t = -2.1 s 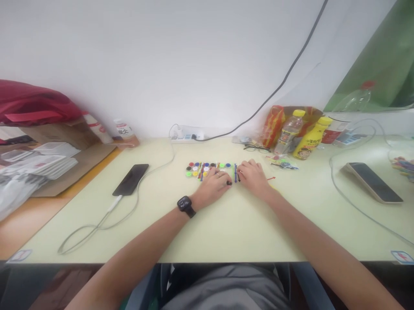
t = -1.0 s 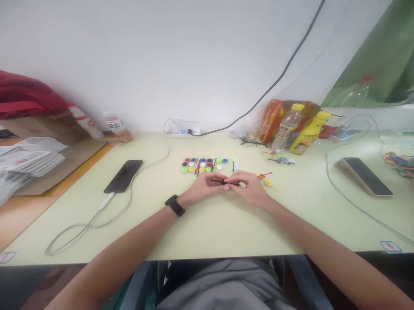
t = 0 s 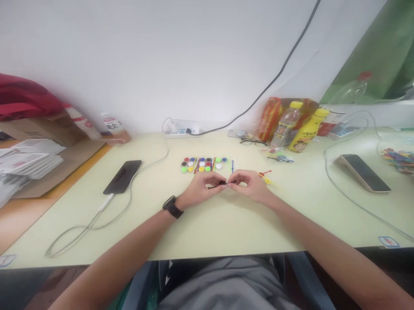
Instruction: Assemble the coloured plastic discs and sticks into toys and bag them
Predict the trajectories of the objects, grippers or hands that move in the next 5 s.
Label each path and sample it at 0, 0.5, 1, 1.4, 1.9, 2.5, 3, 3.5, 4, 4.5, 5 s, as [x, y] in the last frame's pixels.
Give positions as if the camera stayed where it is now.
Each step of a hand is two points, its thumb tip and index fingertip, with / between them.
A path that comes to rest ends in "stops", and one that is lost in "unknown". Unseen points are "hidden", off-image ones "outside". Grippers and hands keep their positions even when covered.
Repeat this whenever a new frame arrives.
black plastic stick: [219, 185] [220, 186] [223, 188] [225, 180] stops
left hand: [228, 189]/[228, 183] [226, 189]/[224, 185] [226, 187]/[225, 186] [224, 183]/[222, 177] [223, 181]/[221, 175] [222, 177]/[223, 177] [224, 179]/[223, 177] [226, 183]/[224, 177] [223, 178]/[222, 176] [226, 181]/[225, 179] [224, 179]/[223, 176]
right hand: [229, 186]/[230, 186] [230, 188]/[231, 190] [230, 182]/[230, 181] [239, 173]/[237, 155] [237, 173]/[232, 166] [235, 180]/[230, 164] [231, 179]/[234, 176] [231, 177]/[232, 166] [231, 180]/[244, 195] [229, 181]/[230, 174] [250, 160]/[258, 185]

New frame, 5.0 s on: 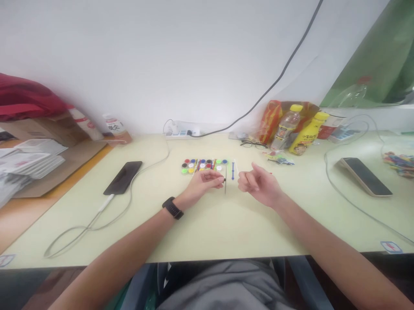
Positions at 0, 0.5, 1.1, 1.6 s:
right hand: [250, 162]/[258, 187] [229, 182]/[229, 177] [244, 177]/[257, 201] [228, 183]/[228, 180]

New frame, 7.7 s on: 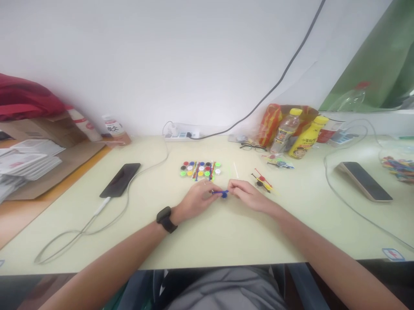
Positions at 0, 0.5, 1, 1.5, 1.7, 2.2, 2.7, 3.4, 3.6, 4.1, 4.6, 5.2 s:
white plastic stick: [236, 171] [236, 171] [236, 171] [236, 171] [236, 171] [236, 171] hidden hidden hidden [241, 164] [236, 170] [226, 172]
left hand: [221, 194]/[224, 195] [219, 192]/[221, 193] [218, 195]/[223, 194] [220, 205]/[226, 198] [220, 197]/[223, 186] [212, 182]/[216, 181] [203, 174]/[212, 175] [205, 175]/[208, 174] [207, 176]/[209, 175] [207, 176]/[209, 175] [209, 177]/[211, 176] [209, 179]/[212, 177]
right hand: [232, 190]/[235, 195] [227, 191]/[228, 191] [231, 197]/[229, 200] [229, 198]/[228, 195] [232, 188]/[232, 185] [239, 179]/[239, 187] [235, 174]/[231, 170] [236, 172]/[233, 172] [238, 171]/[236, 175] [243, 168]/[242, 168] [234, 172]/[231, 169] [232, 172]/[228, 171]

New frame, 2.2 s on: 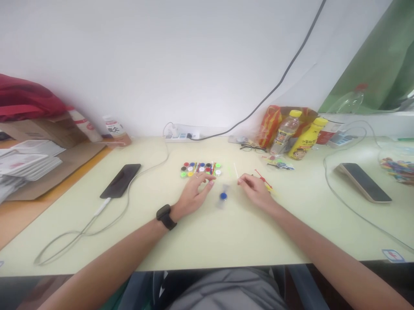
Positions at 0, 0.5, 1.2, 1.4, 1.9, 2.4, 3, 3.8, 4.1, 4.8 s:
white plastic disc: [218, 172] [218, 172] [218, 172] [218, 172] [218, 172] [218, 172] [218, 172] [226, 175] [220, 179] [214, 195]
white plastic stick: [236, 171] hidden hidden hidden [241, 165] [236, 171] [227, 172] [234, 175] [228, 178] [221, 189]
left hand: [213, 183]/[217, 181] [204, 175]/[212, 176] [205, 175]/[209, 175] [208, 177]/[209, 175] stops
right hand: [239, 180]/[240, 188] [235, 175]/[231, 170] [236, 173]/[233, 173] [239, 172]/[237, 175] [243, 169]/[242, 169] [234, 172]/[231, 169] [232, 173]/[228, 172] [239, 175]/[233, 171] [235, 178]/[228, 177] [229, 187]/[220, 189]

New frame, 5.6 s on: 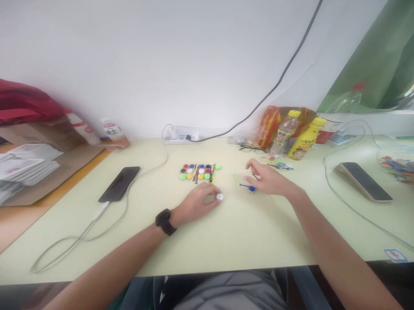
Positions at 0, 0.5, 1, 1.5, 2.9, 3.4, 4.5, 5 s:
blue plastic stick: [249, 187] [258, 186] stops
white plastic stick: [212, 198] [217, 197] [223, 195] [222, 194] [224, 197] [224, 194] [224, 195] [225, 198]
right hand: [248, 179]/[249, 174] [227, 195]/[222, 193] [234, 188]/[232, 190] [238, 185]/[237, 186] [228, 196]/[233, 193] [234, 186]/[231, 183] [234, 189]/[238, 207] [225, 197]/[227, 187]

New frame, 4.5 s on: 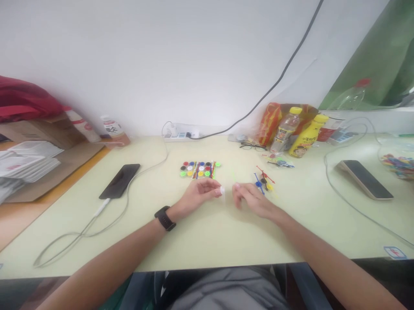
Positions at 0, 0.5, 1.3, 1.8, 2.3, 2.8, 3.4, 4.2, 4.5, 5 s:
white plastic disc: [222, 189] [223, 191] [244, 185] [255, 182] [255, 182] hidden hidden hidden hidden hidden
white plastic stick: [224, 192] [224, 195] [249, 176] [255, 180] [255, 180] [255, 180] [255, 180] [255, 180] [255, 180] hidden
green plastic disc: [218, 164] [218, 164] [218, 164] [218, 164] [218, 164] [218, 164] [218, 164] [218, 164] [218, 165] [224, 189]
green plastic stick: [234, 177] [234, 177] [234, 177] [233, 178] [234, 177] [236, 176] [236, 175] [226, 171] [226, 172] [233, 187]
left hand: [221, 193]/[221, 189] [223, 195]/[222, 190] [224, 194]/[223, 193] [227, 200]/[225, 202] [228, 202]/[226, 204] [228, 203]/[226, 205] [228, 205]/[226, 206] [229, 205]/[226, 207] [228, 204]/[226, 206] [222, 196]/[221, 180]
right hand: [233, 187]/[237, 204] [225, 194]/[227, 185] [254, 185]/[248, 176] [228, 192]/[225, 183] [229, 189]/[228, 178] [242, 174]/[234, 172] [242, 174]/[235, 173] [232, 181]/[224, 171] [231, 181]/[225, 173] [239, 177]/[245, 193]

